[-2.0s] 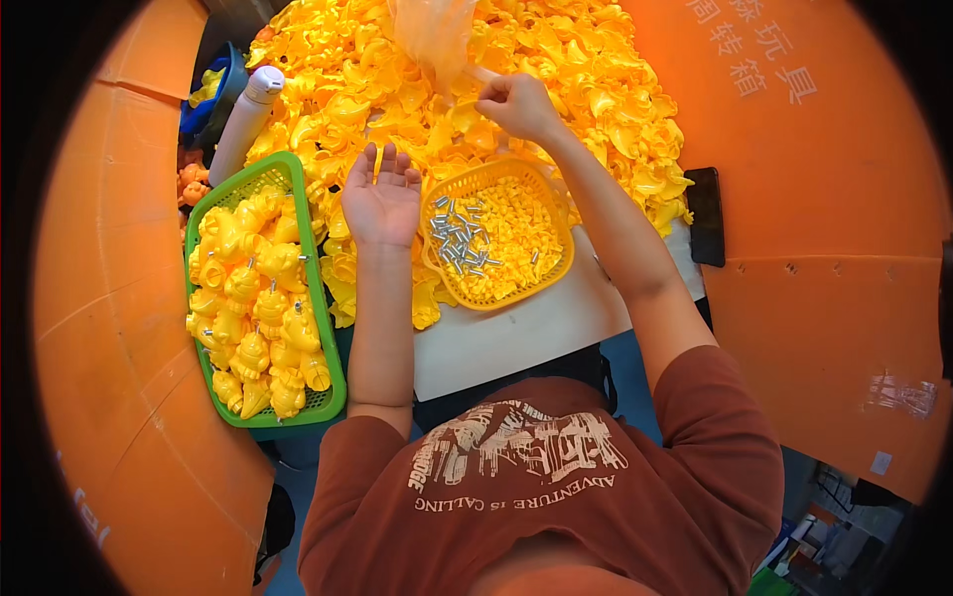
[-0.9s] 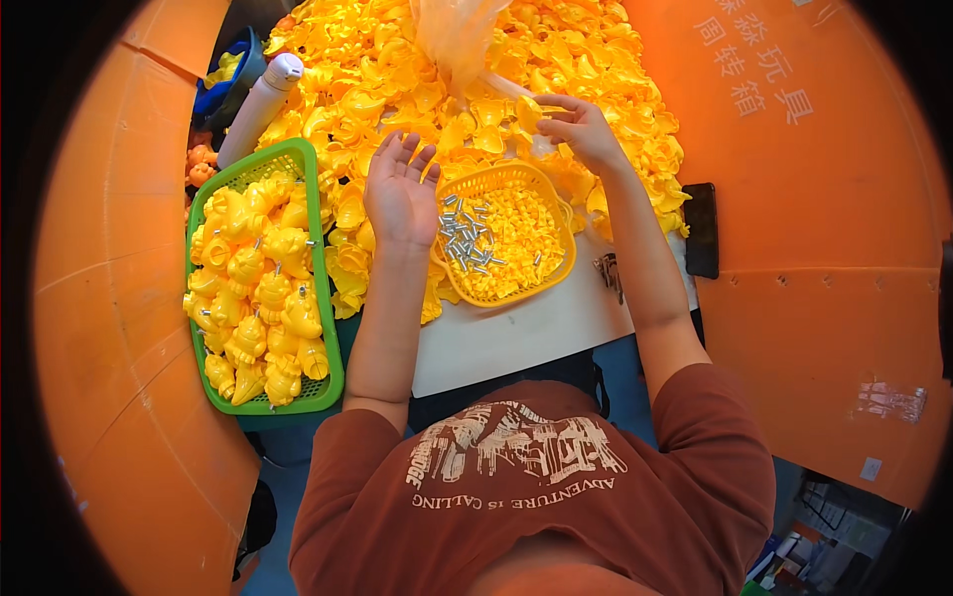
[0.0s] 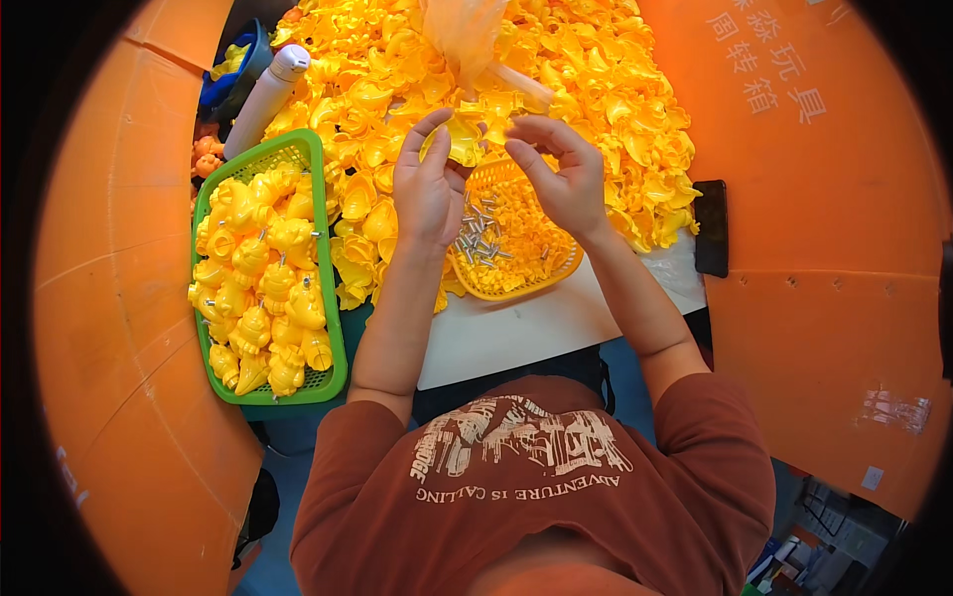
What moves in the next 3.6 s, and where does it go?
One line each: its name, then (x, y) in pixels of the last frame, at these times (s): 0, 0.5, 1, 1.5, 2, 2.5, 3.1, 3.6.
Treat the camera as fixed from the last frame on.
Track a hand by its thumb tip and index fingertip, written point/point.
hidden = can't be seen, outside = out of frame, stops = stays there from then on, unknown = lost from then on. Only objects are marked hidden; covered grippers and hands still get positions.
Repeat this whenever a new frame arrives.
yellow plastic toy shell half: (468, 137) (466, 147) (422, 145) (458, 150) (471, 142) (468, 139) (477, 150) (452, 194)
left hand: (440, 129)/(448, 110) (447, 136)/(437, 107) (439, 132)/(419, 122) (454, 139)/(431, 134) (470, 142)/(472, 126) (478, 143)/(477, 133) (496, 153)/(488, 141) (473, 192)/(463, 181)
right hand: (511, 147)/(514, 116) (490, 153)/(483, 134) (512, 196)/(504, 186) (498, 145)/(503, 132) (499, 139)/(504, 128) (495, 134)/(499, 124) (504, 144)/(494, 132) (469, 187)/(466, 182)

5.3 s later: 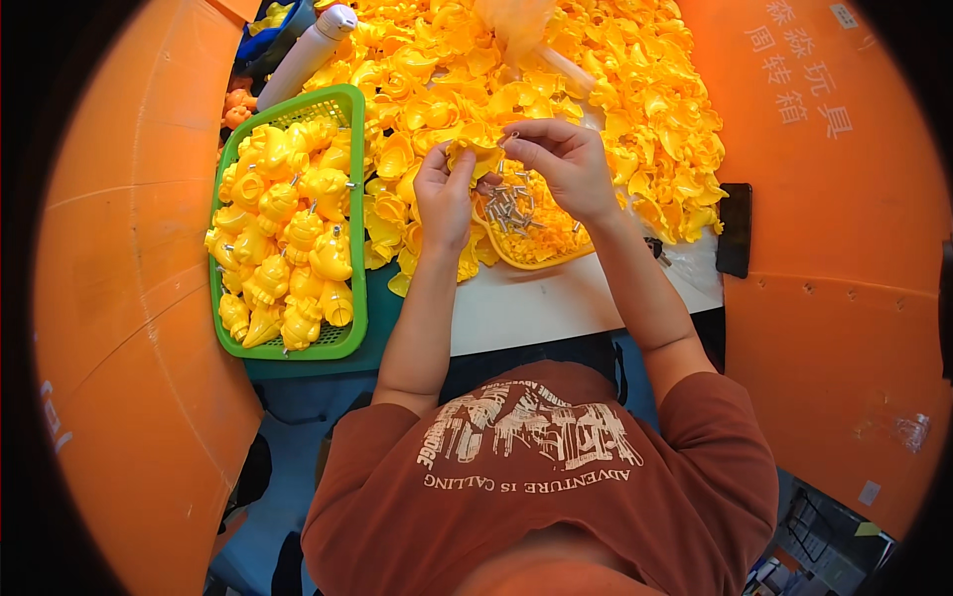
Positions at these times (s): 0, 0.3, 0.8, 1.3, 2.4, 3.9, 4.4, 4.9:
yellow plastic toy shell half: (476, 152) (475, 158) (474, 162) (496, 152) (426, 107) (490, 113) stops
yellow plastic toy shell half: hidden hidden hidden hidden hidden (539, 108) (516, 110) (512, 107)
small metal pin: (506, 139) (484, 143) (481, 148) (495, 136) (391, 96) (464, 101) (473, 97) (471, 94)
left hand: (468, 147)/(471, 140) (482, 153)/(485, 146) (485, 159)/(484, 146) (495, 149)/(494, 142) (426, 95)/(413, 89) (513, 106)/(489, 92) (449, 103)/(494, 84) (450, 103)/(493, 84)
right hand: (513, 147)/(507, 136) (495, 145)/(487, 136) (491, 146)/(486, 142) (499, 127)/(498, 124) (464, 96)/(471, 94) (538, 124)/(545, 96) (527, 123)/(525, 117) (510, 131)/(509, 124)

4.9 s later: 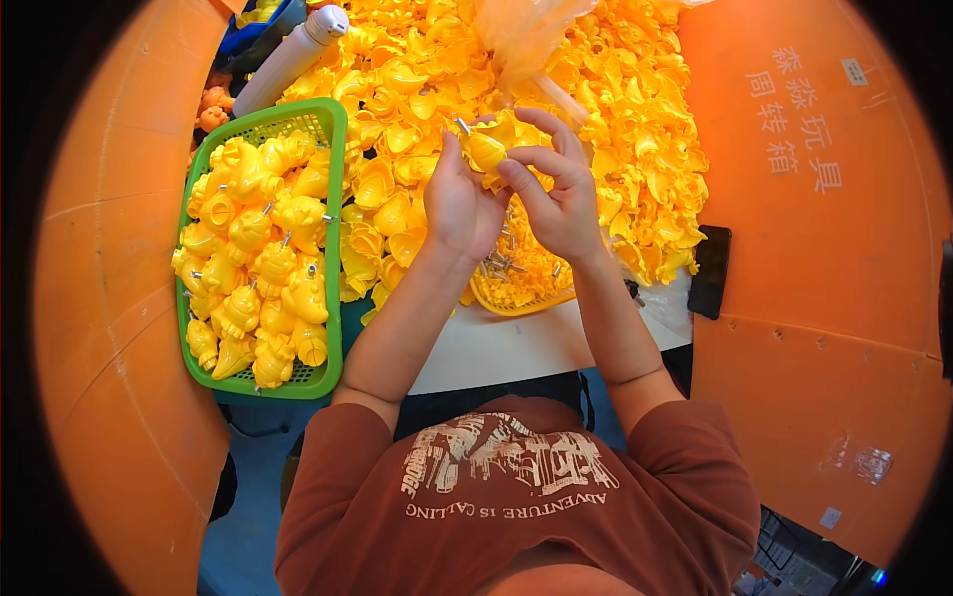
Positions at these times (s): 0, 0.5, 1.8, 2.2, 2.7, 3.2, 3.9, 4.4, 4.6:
yellow plastic toy shell half: (481, 155) (480, 157) (434, 148) (393, 131) (412, 134) (473, 153) (521, 179) stops
yellow plastic toy shell half: hidden hidden hidden hidden hidden (541, 130) (556, 174) (526, 173) (528, 174)
small metal pin: (463, 125) (467, 129) (396, 138) (361, 131) (377, 127) (444, 137) (498, 139) stops
left hand: (440, 133)/(488, 116) (450, 136)/(496, 118) (380, 142)/(436, 121) (351, 132)/(390, 107) (367, 128)/(403, 108) (430, 133)/(472, 122) (517, 150)/(525, 142) (461, 129)/(521, 141) (482, 136)/(522, 147)
right hand: (502, 172)/(502, 164) (497, 178)/(495, 169) (372, 102)/(376, 46) (416, 96)/(419, 68) (445, 62)/(447, 52) (566, 119)/(545, 102) (585, 169)/(582, 143) (561, 152)/(554, 140) (556, 154)/(554, 147)

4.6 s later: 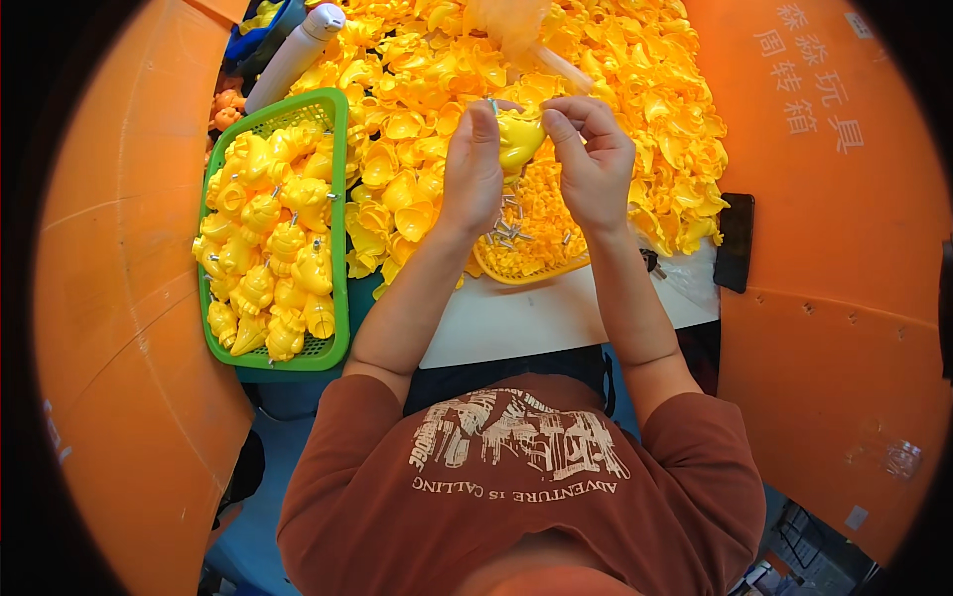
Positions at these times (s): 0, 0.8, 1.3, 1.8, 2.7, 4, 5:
yellow plastic toy shell half: (509, 145) (501, 137) (493, 138) (498, 136) (503, 143) (517, 129) (530, 135)
small metal pin: (493, 106) (487, 107) (483, 102) (490, 97) (498, 101) (502, 104) (505, 128)
left hand: (466, 104)/(514, 113) (433, 112)/(504, 106) (444, 104)/(503, 98) (446, 96)/(515, 92) (438, 99)/(520, 95) (534, 137)/(538, 114) (552, 161)/(531, 107)
right hand: (549, 117)/(547, 111) (531, 137)/(546, 103) (507, 168)/(507, 122) (524, 161)/(519, 113) (528, 171)/(527, 120) (530, 179)/(555, 92) (573, 117)/(554, 101)

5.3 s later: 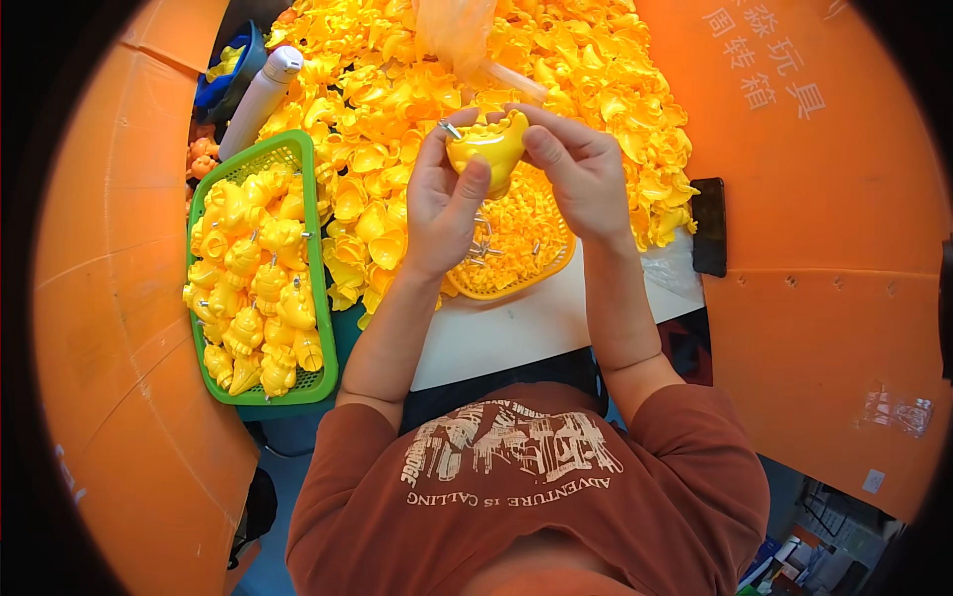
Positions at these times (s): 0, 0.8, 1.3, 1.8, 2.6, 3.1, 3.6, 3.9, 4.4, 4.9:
yellow plastic toy shell half: (485, 140) (479, 150) (479, 151) (478, 154) (482, 154) (490, 151) (483, 142) (466, 139) stops
small metal pin: (451, 131) (452, 149) (453, 155) (456, 158) (457, 155) (462, 151) (471, 135) (452, 139) (443, 131) (442, 133)
left hand: (482, 159)/(480, 116) (474, 172)/(463, 129) (486, 178)/(461, 136) (486, 183)/(469, 140) (491, 186)/(472, 130) (485, 181)/(455, 114) (504, 171)/(463, 109) (486, 165)/(443, 111) (443, 151)/(455, 111) (408, 157)/(453, 114)
right hand: (526, 135)/(509, 113) (509, 141)/(511, 115) (516, 142)/(519, 121) (518, 144)/(501, 122) (527, 140)/(509, 122) (533, 135)/(517, 114) (520, 122)/(514, 104) (498, 151)/(503, 95) (486, 189)/(489, 125) (486, 196)/(486, 128)

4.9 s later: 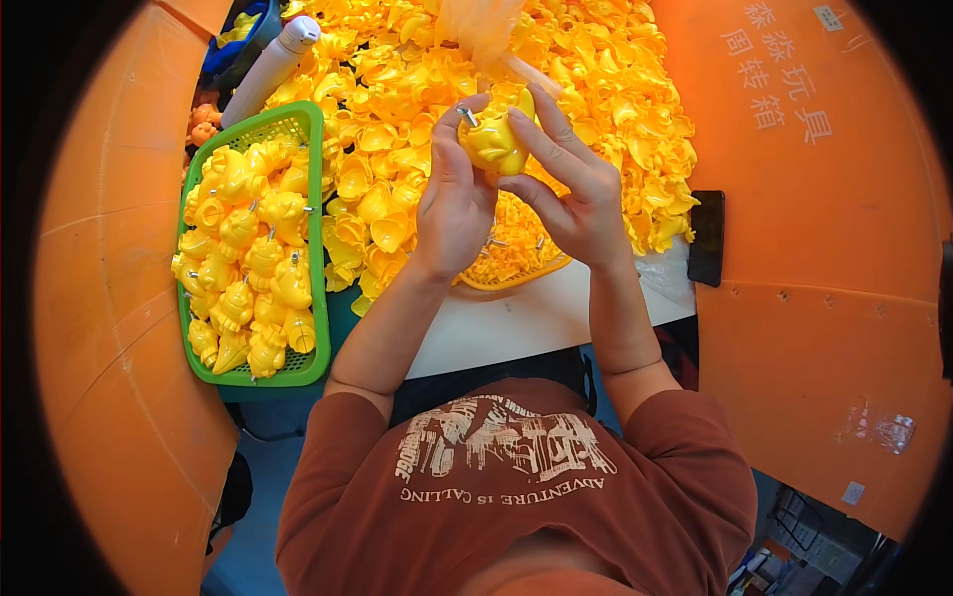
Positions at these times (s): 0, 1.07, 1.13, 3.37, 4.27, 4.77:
small metal pin: (468, 116) (481, 139) (480, 133) hidden hidden hidden
dark bin of yellow parts: hidden hidden hidden (354, 487) (343, 449) (312, 407)
left hand: (431, 136)/(478, 99) (512, 163)/(496, 109) (516, 162)/(499, 108) (354, 465)/(348, 468) (307, 412)/(312, 421) (293, 359)/(293, 357)
right hand: (504, 184)/(514, 116) (546, 123)/(525, 92) (543, 121)/(522, 95) (416, 312)/(400, 308) (450, 316)/(439, 313) (462, 321)/(449, 315)

